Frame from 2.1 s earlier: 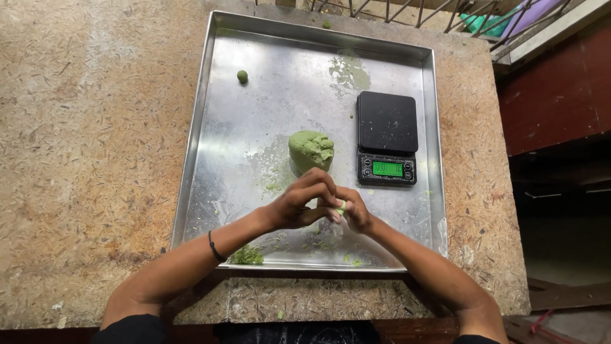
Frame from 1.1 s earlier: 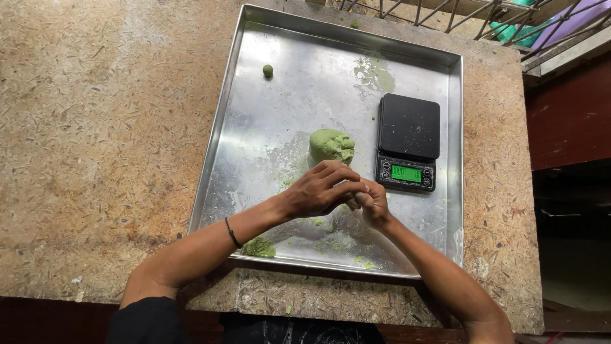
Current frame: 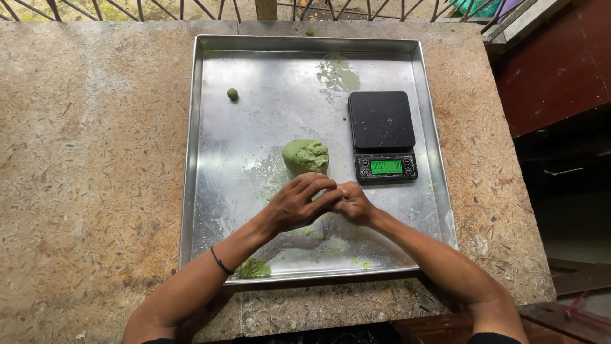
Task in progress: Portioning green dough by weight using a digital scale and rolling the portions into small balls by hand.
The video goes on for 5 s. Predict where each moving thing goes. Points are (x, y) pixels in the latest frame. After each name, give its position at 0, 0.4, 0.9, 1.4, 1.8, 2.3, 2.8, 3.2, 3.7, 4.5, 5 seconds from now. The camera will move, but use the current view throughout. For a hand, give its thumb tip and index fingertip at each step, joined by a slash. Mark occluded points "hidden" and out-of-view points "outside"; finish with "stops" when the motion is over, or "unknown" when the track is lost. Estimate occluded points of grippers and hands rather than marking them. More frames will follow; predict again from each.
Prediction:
small green dough portion: hidden (333, 194) (333, 193) (333, 193) (382, 206) hidden hidden hidden (395, 206) hidden hidden
left hand: (338, 203)/(342, 190) (333, 198)/(341, 181) (337, 211)/(345, 200) (330, 214)/(348, 168) (293, 225)/(356, 175) (296, 244)/(354, 224) (317, 229)/(368, 214) (311, 215)/(356, 205) (306, 209)/(349, 202) (308, 210)/(350, 201) (312, 208)/(353, 202)
right hand: (327, 202)/(323, 211) (336, 190)/(326, 202) (332, 206)/(325, 211) (336, 191)/(331, 198) (417, 212)/(360, 210) (391, 218)/(372, 225) (385, 195)/(370, 200) (441, 232)/(397, 244) (407, 196)/(378, 219) (376, 201)/(362, 211) (418, 230)/(411, 249)

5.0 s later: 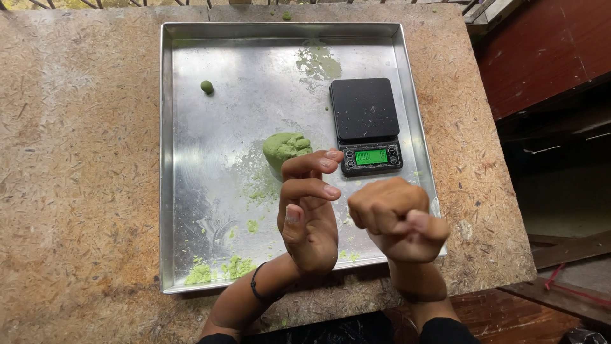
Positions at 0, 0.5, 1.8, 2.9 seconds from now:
right hand: (402, 223)/(396, 242) (412, 194)/(399, 231) (386, 203)/(350, 212) (379, 225)/(347, 244)

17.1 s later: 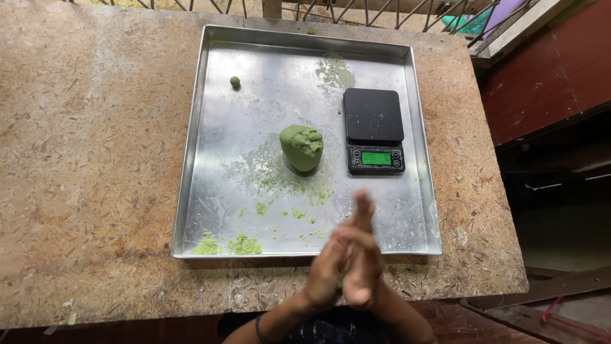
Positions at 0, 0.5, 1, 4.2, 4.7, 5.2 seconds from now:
left hand: (345, 219)/(353, 204) (328, 225)/(353, 196) (311, 228)/(344, 190) (326, 222)/(336, 193) (313, 226)/(353, 203) (301, 220)/(343, 184)
right hand: (373, 303)/(340, 235) (354, 309)/(322, 253) (337, 297)/(336, 231) (338, 317)/(310, 237) (356, 341)/(323, 253) outside/(297, 267)

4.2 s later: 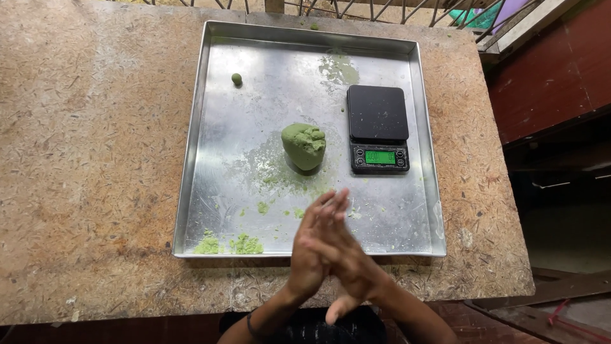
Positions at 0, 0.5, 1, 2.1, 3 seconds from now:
left hand: (327, 225)/(338, 194) (314, 228)/(354, 206) (301, 222)/(344, 186) (293, 226)/(332, 184) (340, 225)/(354, 206)
right hand: (338, 322)/(310, 240) outside/(323, 256) outside/(297, 270) (316, 327)/(306, 245) outside/(298, 260)

